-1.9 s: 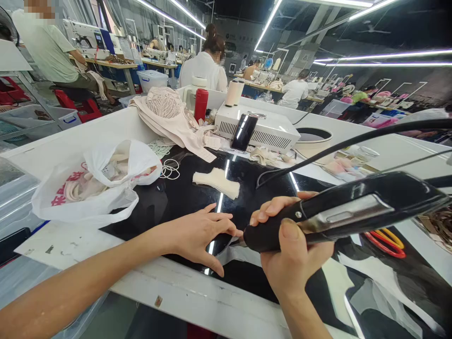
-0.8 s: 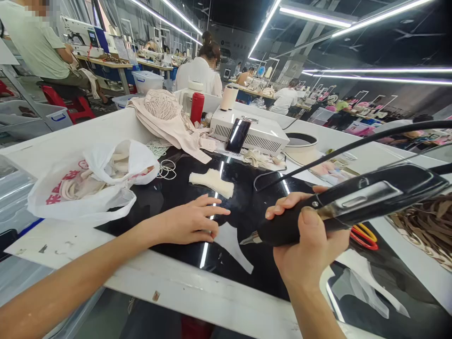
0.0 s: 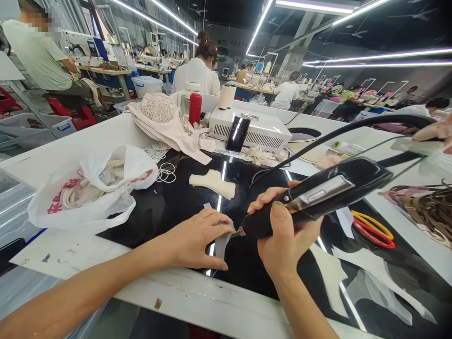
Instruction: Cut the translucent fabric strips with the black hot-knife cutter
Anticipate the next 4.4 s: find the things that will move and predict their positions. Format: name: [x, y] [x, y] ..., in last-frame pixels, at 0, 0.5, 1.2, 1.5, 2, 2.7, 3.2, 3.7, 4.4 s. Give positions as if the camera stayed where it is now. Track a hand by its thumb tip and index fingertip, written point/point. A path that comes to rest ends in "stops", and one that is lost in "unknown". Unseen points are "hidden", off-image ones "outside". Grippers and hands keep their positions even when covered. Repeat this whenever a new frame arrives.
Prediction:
black hot-knife cutter: [316, 196] [312, 202] [327, 221] [333, 222] [378, 219] [336, 219] [348, 219] [331, 223] [377, 227]
translucent fabric strip: [222, 241] [222, 242] [223, 241] [227, 239] [237, 245] [233, 244] [235, 242] [231, 244] [237, 245]
left hand: [226, 272]/[235, 235] [227, 276]/[237, 236] [227, 277]/[240, 236] [227, 262]/[238, 234] [227, 246]/[229, 249] [226, 255]/[231, 253] [225, 266]/[235, 258] [224, 269]/[235, 258] [226, 274]/[233, 258]
right hand: [270, 199]/[292, 186] [268, 206]/[288, 191] [270, 223]/[289, 205] [277, 224]/[297, 205] [315, 214]/[340, 202] [278, 218]/[303, 203] [292, 216]/[312, 201] [277, 219]/[299, 203] [301, 221]/[324, 205]

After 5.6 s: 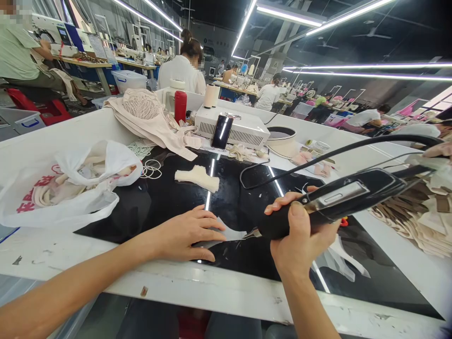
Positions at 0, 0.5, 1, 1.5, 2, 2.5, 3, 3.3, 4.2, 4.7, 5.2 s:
black hot-knife cutter: [332, 202] [324, 198] [350, 186] stops
translucent fabric strip: [225, 234] [218, 233] [214, 231] [203, 194] [198, 177] hidden hidden hidden hidden hidden hidden
left hand: [215, 263]/[230, 245] [212, 229]/[220, 217] [212, 222]/[212, 225] [202, 191]/[201, 187] [197, 170]/[194, 170] [194, 171]/[193, 172] [246, 243]/[242, 246] [270, 256]/[266, 258] [267, 253]/[265, 259] [275, 251]/[269, 253] [281, 260]/[281, 252]
right hand: [290, 199]/[311, 190] [287, 193]/[304, 189] [247, 225]/[242, 212] [217, 195]/[216, 200] [202, 176]/[206, 171] [185, 217]/[186, 214] [298, 257]/[291, 252] [290, 253]/[283, 258] [288, 253]/[281, 257] [290, 262]/[282, 253] [311, 231]/[299, 232]

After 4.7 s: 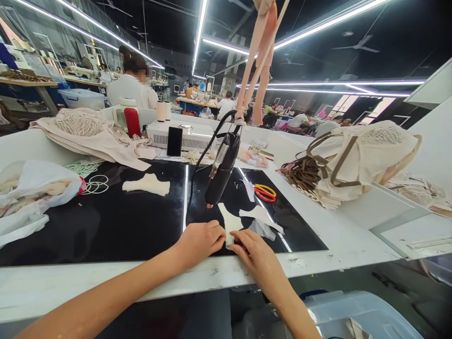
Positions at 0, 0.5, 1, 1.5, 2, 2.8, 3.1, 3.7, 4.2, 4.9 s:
translucent fabric strip: hidden [235, 221] [255, 208] [227, 252] [170, 257] [147, 238] [149, 234] stops
translucent fabric strip: [262, 230] [262, 230] [262, 230] [262, 230] [262, 230] [262, 230] [262, 230] [258, 229] [258, 241] [191, 280]
left hand: [222, 236]/[219, 240] [227, 243]/[228, 237] [226, 240]/[228, 234] [214, 223]/[222, 238] [179, 243]/[175, 245] [158, 221]/[159, 223] [152, 210]/[153, 210] [148, 210]/[151, 209] [152, 211]/[154, 209] [186, 271]/[184, 276]
right hand: [232, 242]/[228, 237] [239, 211]/[236, 215] [279, 198]/[266, 197] [253, 232]/[233, 241] [199, 250]/[197, 242] [181, 238]/[174, 236] [197, 240]/[190, 236] [251, 236]/[247, 239] [260, 230]/[253, 237] [211, 246]/[194, 263]

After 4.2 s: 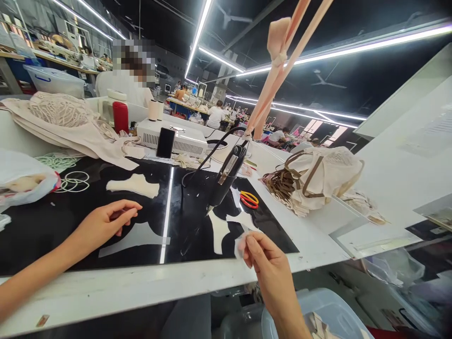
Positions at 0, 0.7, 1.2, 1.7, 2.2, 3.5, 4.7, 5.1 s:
translucent fabric strip: [244, 245] [169, 293] [171, 285] [162, 272] [148, 269] [143, 266] [132, 258] [117, 261]
left hand: [139, 213]/[140, 211] [177, 276]/[174, 282] [161, 288]/[159, 291] [150, 266]/[139, 278] [138, 254]/[120, 276] [123, 253]/[116, 262] [146, 265]/[139, 274] [144, 266]/[136, 272]
right hand: [247, 235]/[240, 241] [204, 250]/[184, 268] [197, 257]/[196, 266] [200, 253]/[198, 264] [188, 259]/[190, 279] [181, 269]/[184, 272] [157, 257]/[159, 265] [167, 246]/[168, 234]

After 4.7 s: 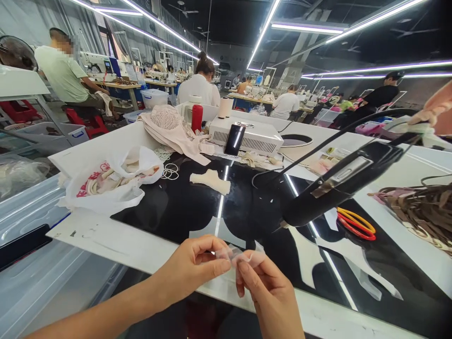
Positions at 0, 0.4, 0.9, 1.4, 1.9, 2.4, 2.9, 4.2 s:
translucent fabric strip: [218, 230] [218, 230] [218, 230] [217, 224] [217, 224] [220, 225] [220, 224] [230, 241]
translucent fabric strip: [235, 257] [225, 261] [220, 233] [218, 233] [218, 233] [222, 234] [222, 235] [232, 247]
left hand: [234, 263]/[224, 266] [229, 261]/[221, 263] [214, 229]/[212, 227] [208, 231]/[206, 236] [209, 232]/[206, 237] [216, 232]/[217, 236] [219, 238]/[223, 236] [214, 242]/[223, 248]
right hand: [242, 258]/[240, 265] [250, 250]/[245, 235] [232, 234]/[227, 236] [228, 231]/[225, 234] stops

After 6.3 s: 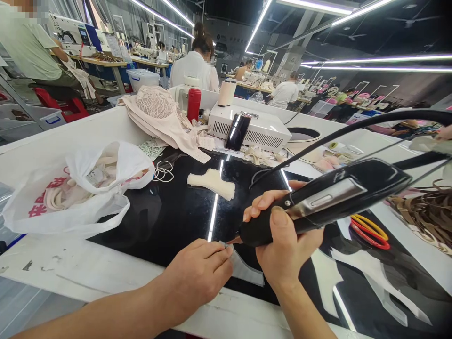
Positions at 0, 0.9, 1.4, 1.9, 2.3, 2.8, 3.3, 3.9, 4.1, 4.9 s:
black hot-knife cutter: [323, 202] [379, 229] [433, 263] [418, 261] [412, 253] [385, 248] [389, 248] [390, 253] stops
translucent fabric strip: [239, 266] [234, 259] [245, 267] [221, 249] [220, 250] [217, 249] stops
translucent fabric strip: [239, 266] [234, 259] [245, 267] [221, 249] [220, 250] [217, 249] stops
left hand: [227, 262]/[229, 265] [221, 256]/[225, 260] [239, 271]/[242, 264] [253, 273]/[249, 272] [254, 271]/[249, 273] [249, 276]/[247, 276] [245, 278]/[244, 280] [245, 276]/[245, 279] [245, 278]/[243, 281] [244, 280]/[242, 283]
right hand: [270, 202]/[293, 186] [318, 231]/[334, 207] [361, 261]/[378, 232] [348, 259]/[369, 233] [345, 249]/[367, 225] [330, 249]/[351, 225] [332, 245]/[353, 222] [334, 253]/[352, 228] [334, 254]/[353, 229] [339, 253]/[356, 228]

